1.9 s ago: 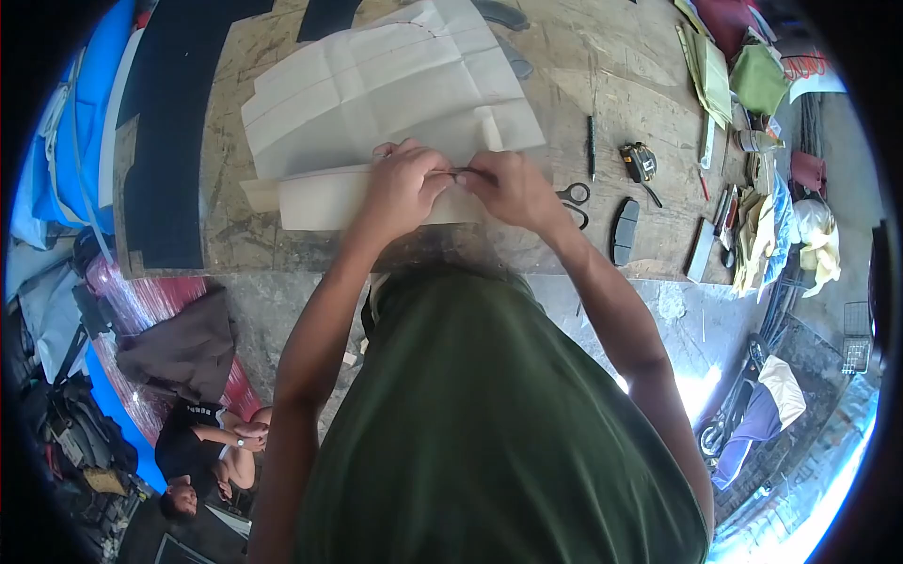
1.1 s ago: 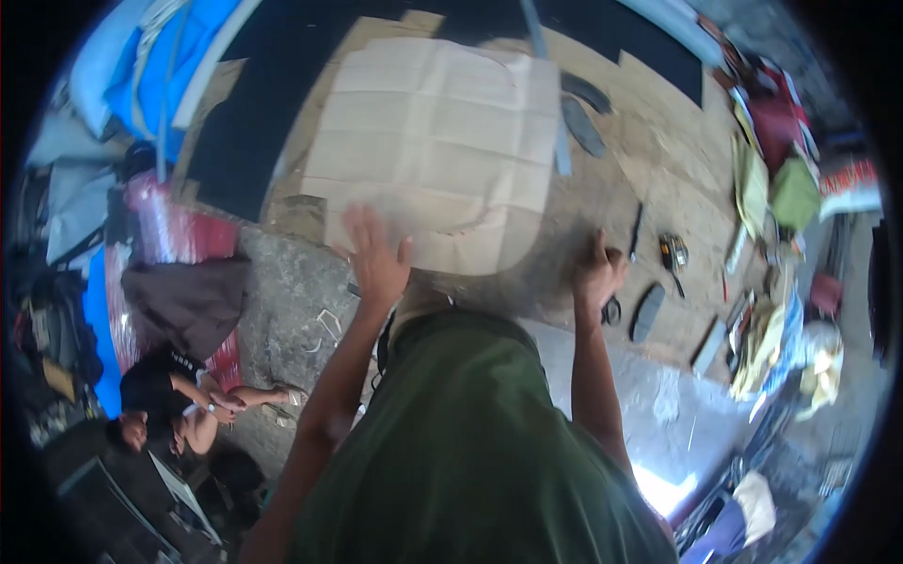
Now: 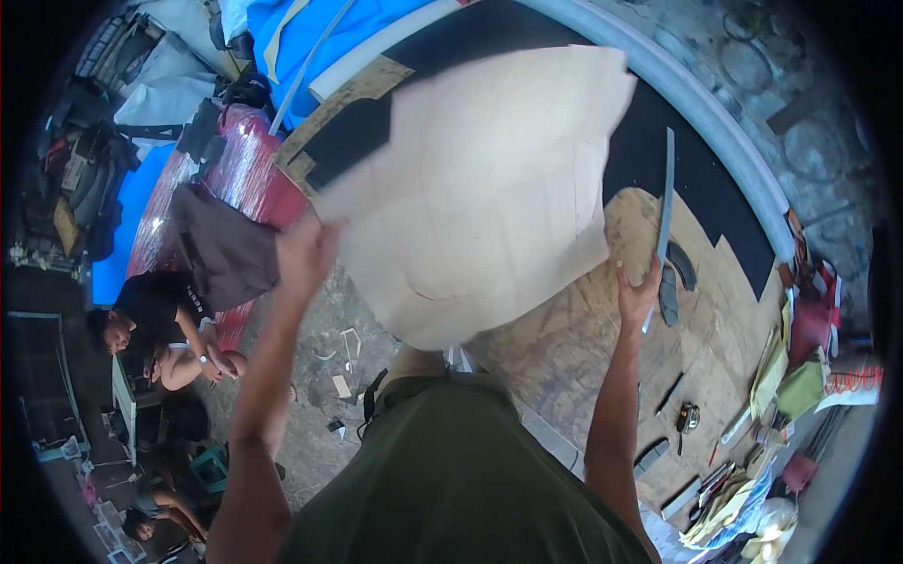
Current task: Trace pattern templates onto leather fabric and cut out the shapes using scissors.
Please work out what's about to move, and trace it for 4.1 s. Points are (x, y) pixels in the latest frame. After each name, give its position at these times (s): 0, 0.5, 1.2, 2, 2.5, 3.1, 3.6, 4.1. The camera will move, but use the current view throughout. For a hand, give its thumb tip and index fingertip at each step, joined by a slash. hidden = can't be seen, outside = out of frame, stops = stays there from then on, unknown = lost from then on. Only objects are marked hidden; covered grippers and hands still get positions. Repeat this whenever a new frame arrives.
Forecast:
beige paper pattern template: (473, 190) (378, 75) (342, 78) (350, 80) (334, 64) (349, 74) (342, 80) (338, 86)
left hand: (338, 228)/(338, 219) (301, 17)/(301, 10) (310, 22)/(310, 16) (332, 139)/(350, 125) stops
right hand: (625, 263)/(651, 253) (456, 135)/(465, 128) (392, 112)/(406, 118) (402, 110)/(417, 114) (347, 82)/(347, 70) (406, 107)/(412, 94) (374, 120)/(379, 106) (343, 157)/(360, 130)

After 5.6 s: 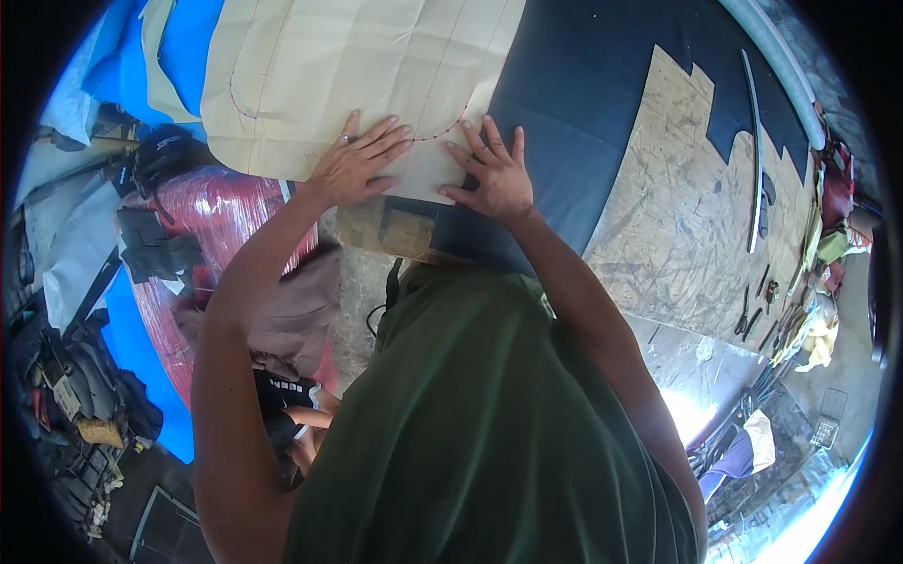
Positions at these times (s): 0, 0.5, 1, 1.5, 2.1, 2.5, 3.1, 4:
beige paper pattern template: (360, 70) (356, 71) (358, 54) (357, 51) (360, 54) (348, 57) (360, 43) (355, 58)
left hand: (391, 179)/(409, 142) (393, 180)/(413, 134) (392, 179)/(446, 117) (395, 188)/(449, 118) (402, 181)/(451, 110) (409, 90)/(409, 74) (391, 170)/(436, 98) (397, 174)/(454, 107)
right hand: (444, 192)/(448, 146) (444, 192)/(451, 144) (443, 191)/(449, 142) (474, 63)/(483, 32) (493, 15)/outside (396, 95)/(382, 80) (476, 13)/outside (461, 39)/(479, 3)

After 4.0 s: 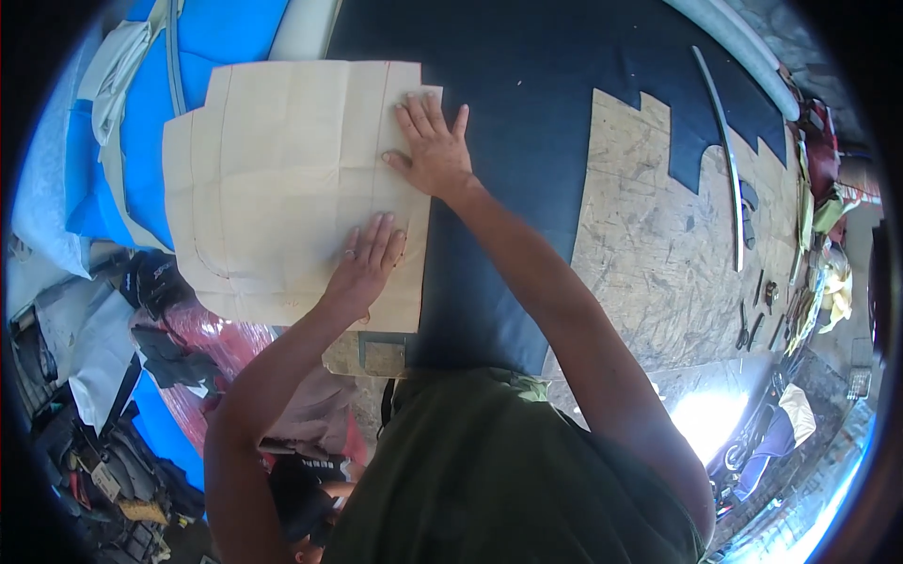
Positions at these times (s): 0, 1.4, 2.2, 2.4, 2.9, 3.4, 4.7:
oval gray brake pad weight: (748, 228) (737, 213) (559, 260) (402, 312) (396, 305) (366, 323) (367, 308)
left hand: (368, 296)/(400, 229) (347, 320)/(376, 230) (358, 310)/(406, 227) (362, 305)/(411, 225) (367, 287)/(415, 220) (368, 262)/(415, 220) (396, 189)/(413, 149)
right hand: (392, 151)/(399, 106) (731, 226)/(744, 215) (565, 275)/(562, 236) (436, 318)/(405, 288) (421, 310)/(396, 287) (396, 326)/(368, 304) (390, 321)/(370, 297)

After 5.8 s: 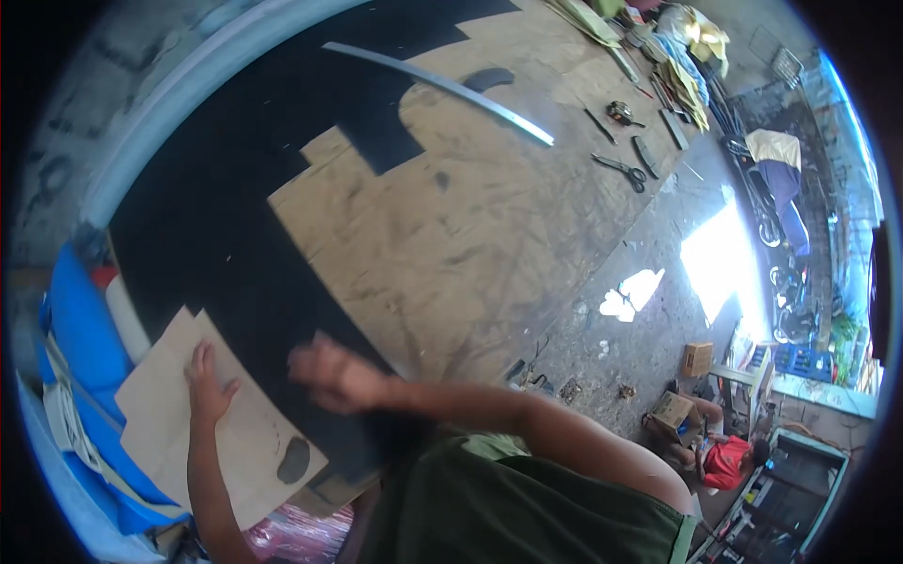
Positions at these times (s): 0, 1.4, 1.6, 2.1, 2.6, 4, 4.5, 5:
curved dark brake pad weight: (488, 79) (223, 361) (199, 363) stops
black marking pen: (600, 125) (600, 125) (600, 125) (600, 125) (600, 125) (344, 471) (340, 478) (325, 469)
left hand: (233, 385)/(212, 346) (192, 332)/(203, 323) (193, 320)/(202, 313) (197, 317)/(201, 311) (205, 353)/(203, 334) (322, 492)/(306, 480) (330, 489)/(310, 479) (330, 490)/(314, 480)
right hand: (322, 393)/(299, 374) (248, 346)/(221, 338) (216, 358)/(196, 349) (234, 355)/(215, 343) (594, 169)/(592, 159) (330, 478)/(327, 473) (326, 482)/(326, 477) (307, 470)/(306, 465)

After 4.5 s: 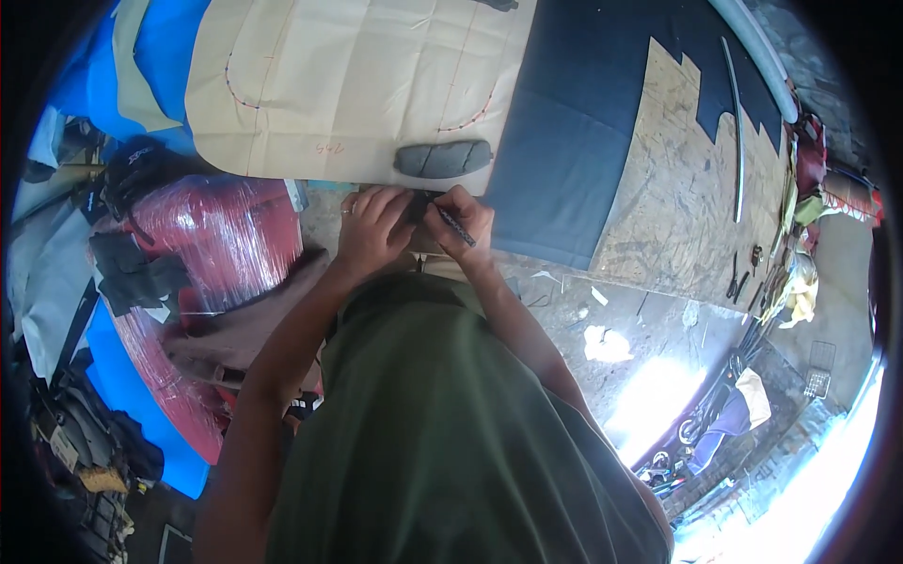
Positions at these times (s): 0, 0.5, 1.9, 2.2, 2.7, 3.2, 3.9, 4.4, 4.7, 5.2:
black marking pen: (453, 224) (477, 199) (486, 147) (487, 146) (500, 143) (513, 139) (521, 126) (527, 117) (539, 110) outside
right hand: (432, 213)/(438, 209) (451, 181)/(457, 176) (468, 145)/(472, 139) (464, 141)/(467, 135) (476, 140)/(479, 136) (488, 132)/(491, 130) unknown

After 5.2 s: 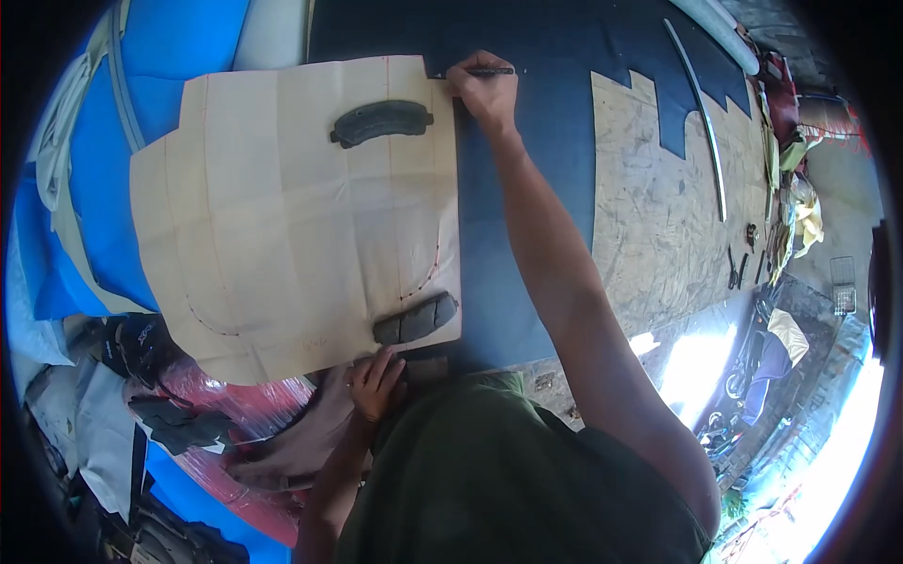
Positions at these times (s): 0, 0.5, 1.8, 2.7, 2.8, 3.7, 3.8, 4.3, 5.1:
black marking pen: (484, 72) (468, 72) (653, 232) stops
black scissors: (732, 271) (732, 271) (738, 256) (654, 301) (597, 341) (474, 403) (472, 403) (471, 391) (470, 387)
left hand: (404, 379)/(402, 359) (403, 378)/(400, 360) (414, 378)/(394, 364) (413, 374)/(407, 352) (418, 369)/(413, 348) (448, 354)/(449, 354) (450, 356)/(451, 359) stops
right hand: (452, 76)/(452, 76) (440, 76)/(443, 74) (738, 273)/(744, 264) (647, 330)/(650, 305) (597, 368)/(592, 336) (476, 429)/(473, 397) (472, 428)/(472, 397) (466, 417)/(469, 385) (468, 408)/(471, 376)

